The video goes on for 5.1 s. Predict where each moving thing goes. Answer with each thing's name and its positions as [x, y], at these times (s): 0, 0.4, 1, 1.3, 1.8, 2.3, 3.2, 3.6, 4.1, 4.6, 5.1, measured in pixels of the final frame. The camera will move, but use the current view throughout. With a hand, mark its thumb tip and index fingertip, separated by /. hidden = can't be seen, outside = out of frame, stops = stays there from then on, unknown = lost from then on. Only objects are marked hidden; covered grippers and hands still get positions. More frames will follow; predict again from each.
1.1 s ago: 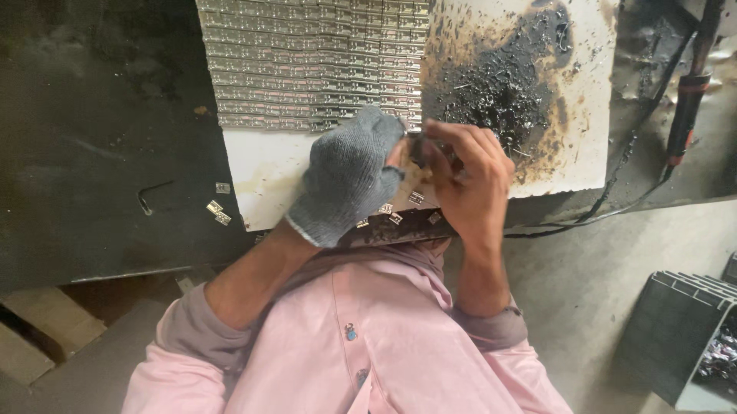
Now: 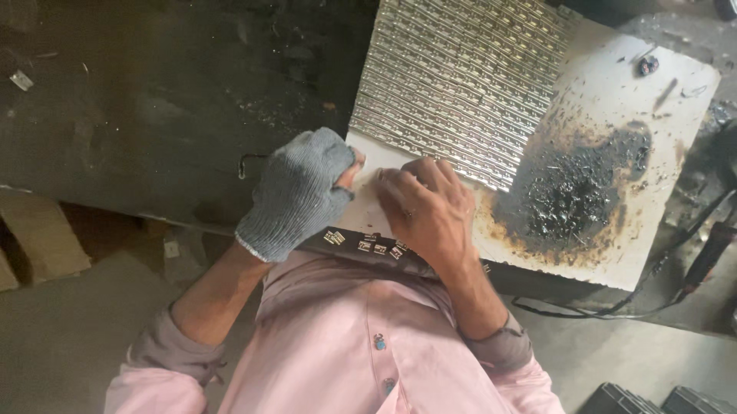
small silver metal clip: [359, 159] [360, 149] [360, 143] [360, 140] [360, 140] [360, 140] [360, 140] [360, 140] [360, 140] [360, 140] hidden
small silver metal clip: hidden hidden hidden hidden [392, 184] [395, 199] [390, 152] [393, 152] [393, 152] [393, 152] hidden
small silver metal clip: hidden hidden hidden hidden hidden hidden hidden hidden [393, 194] [395, 199] [409, 161]
left hand: [357, 174]/[355, 161] [362, 153]/[359, 139] [367, 147]/[358, 130] [383, 193]/[378, 179] [392, 199]/[391, 177] [382, 189]/[379, 176] [384, 168]/[379, 158] [382, 246]/[383, 226] [395, 208]/[380, 196] [387, 213]/[382, 196] [401, 186]/[409, 152]
right hand: [387, 190]/[385, 172] [386, 161]/[382, 150] [421, 184]/[418, 167] [428, 228]/[424, 210] [424, 215]/[420, 201] [415, 202]/[414, 187] [404, 163]/[403, 149] [444, 207]/[443, 190] [447, 196]/[439, 189] [434, 205]/[433, 191] [422, 176]/[420, 162]

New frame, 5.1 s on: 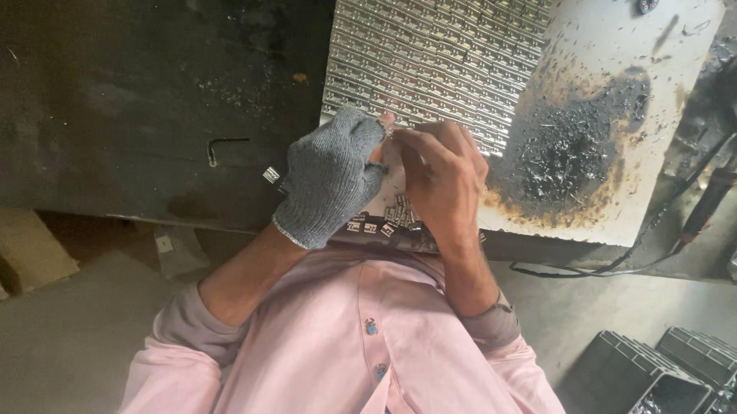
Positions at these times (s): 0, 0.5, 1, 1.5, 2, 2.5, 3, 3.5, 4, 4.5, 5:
small silver metal clip: hidden hidden hidden hidden [398, 169] [409, 138] [412, 139] [412, 139] hidden hidden hidden
small silver metal clip: hidden hidden hidden hidden hidden hidden hidden [416, 171] [435, 146] stops
small silver metal clip: hidden hidden hidden hidden hidden hidden hidden hidden hidden [428, 210] [457, 181]
left hand: [384, 158]/[389, 120] [389, 201]/[388, 183] [397, 199]/[398, 177] [382, 191]/[390, 168] [394, 186]/[395, 167] [397, 166]/[395, 135] [381, 223]/[384, 201] [405, 191]/[413, 165] [413, 173]/[420, 144] [417, 222]/[416, 203] [423, 187]/[422, 172]
right hand: [405, 145]/[402, 130] [421, 199]/[412, 182] [443, 183]/[432, 171] [434, 179]/[429, 168] [434, 178]/[431, 165] [420, 150]/[428, 129] [435, 189]/[427, 178] [448, 187]/[443, 168] [444, 162]/[452, 136] [442, 222]/[439, 206] [457, 192]/[474, 173]

